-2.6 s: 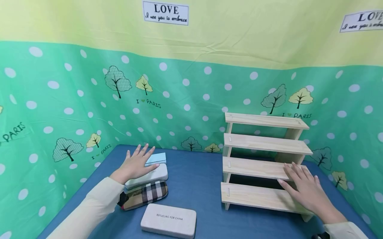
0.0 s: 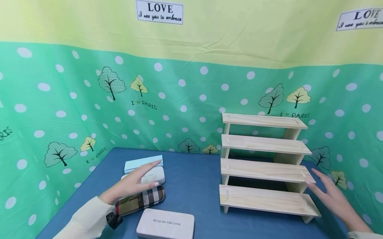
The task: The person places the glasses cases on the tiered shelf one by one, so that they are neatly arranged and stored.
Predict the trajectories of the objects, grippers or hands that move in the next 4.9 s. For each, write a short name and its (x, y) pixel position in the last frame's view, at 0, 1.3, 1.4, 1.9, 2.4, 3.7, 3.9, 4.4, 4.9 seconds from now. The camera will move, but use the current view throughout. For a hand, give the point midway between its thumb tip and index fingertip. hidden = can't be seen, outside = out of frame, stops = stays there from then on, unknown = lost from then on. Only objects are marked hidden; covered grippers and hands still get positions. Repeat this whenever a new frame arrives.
beige glasses case with lettering: (166, 224) (166, 224) (166, 224) (167, 225) (168, 225) (165, 210) (165, 204) (169, 191) (174, 181)
wooden tiered shelf: (264, 163) (264, 163) (264, 163) (264, 163) (264, 163) (244, 162) (240, 161) (241, 162) (234, 161)
left hand: (157, 172) (169, 216) (168, 216) (161, 223) (159, 224) (155, 207) (155, 202) (159, 189) (165, 179)
right hand: (312, 174) (306, 171) (306, 170) (305, 170) (305, 170) (283, 171) (279, 171) (279, 171) (271, 170)

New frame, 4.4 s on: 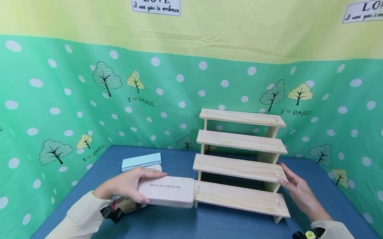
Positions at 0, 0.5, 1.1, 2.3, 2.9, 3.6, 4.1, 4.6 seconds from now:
beige glasses case with lettering: (166, 191) (171, 180) (174, 166) (187, 136) (199, 124) (201, 112) (202, 110) (204, 110)
wooden tiered shelf: (240, 161) (233, 160) (214, 158) (205, 156) stops
left hand: (155, 189) (162, 179) (165, 165) (179, 135) (190, 121) (193, 108) (194, 107) (197, 106)
right hand: (279, 170) (271, 169) (251, 165) (241, 165) stops

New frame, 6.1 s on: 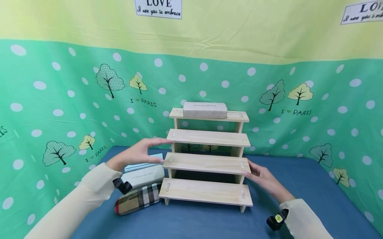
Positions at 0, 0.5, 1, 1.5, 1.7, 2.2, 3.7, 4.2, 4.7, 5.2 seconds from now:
plaid glasses case: (138, 199) (138, 199) (138, 199) (138, 199) (137, 197) (137, 196) (131, 190) (132, 180) (140, 169) (152, 165)
left hand: (166, 151) (153, 173) (146, 186) (138, 194) (137, 195) (136, 199) (125, 191) (125, 182) (135, 171) (149, 166)

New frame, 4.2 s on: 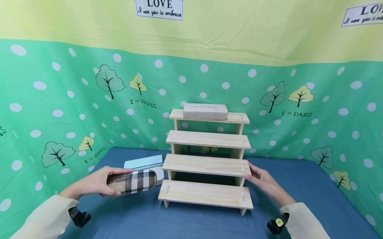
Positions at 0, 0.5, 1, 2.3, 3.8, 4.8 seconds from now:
plaid glasses case: (132, 182) (141, 171) (155, 167) (186, 146) (204, 133) (203, 134)
left hand: (124, 183) (134, 172) (149, 167) (180, 145) (199, 132) (199, 132)

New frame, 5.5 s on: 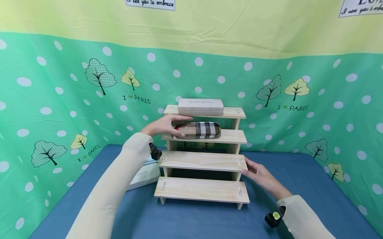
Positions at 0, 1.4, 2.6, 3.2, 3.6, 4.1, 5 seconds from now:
pale gray glasses case: (142, 177) (142, 177) (138, 178) (137, 178) (137, 179) (137, 179) (131, 168)
left hand: (186, 127) (137, 159) (130, 176) (130, 178) (129, 178) (129, 177) (123, 166)

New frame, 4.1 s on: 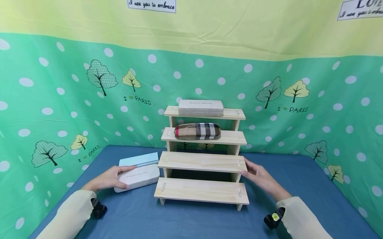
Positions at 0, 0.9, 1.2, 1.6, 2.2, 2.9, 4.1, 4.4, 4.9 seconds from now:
pale gray glasses case: (137, 178) (132, 167) (130, 163) (126, 158) (131, 155) (151, 156) (181, 158) (187, 159) (196, 159)
left hand: (129, 178) (123, 167) (121, 162) (117, 157) (122, 154) (142, 155) (173, 156) (179, 156) (187, 156)

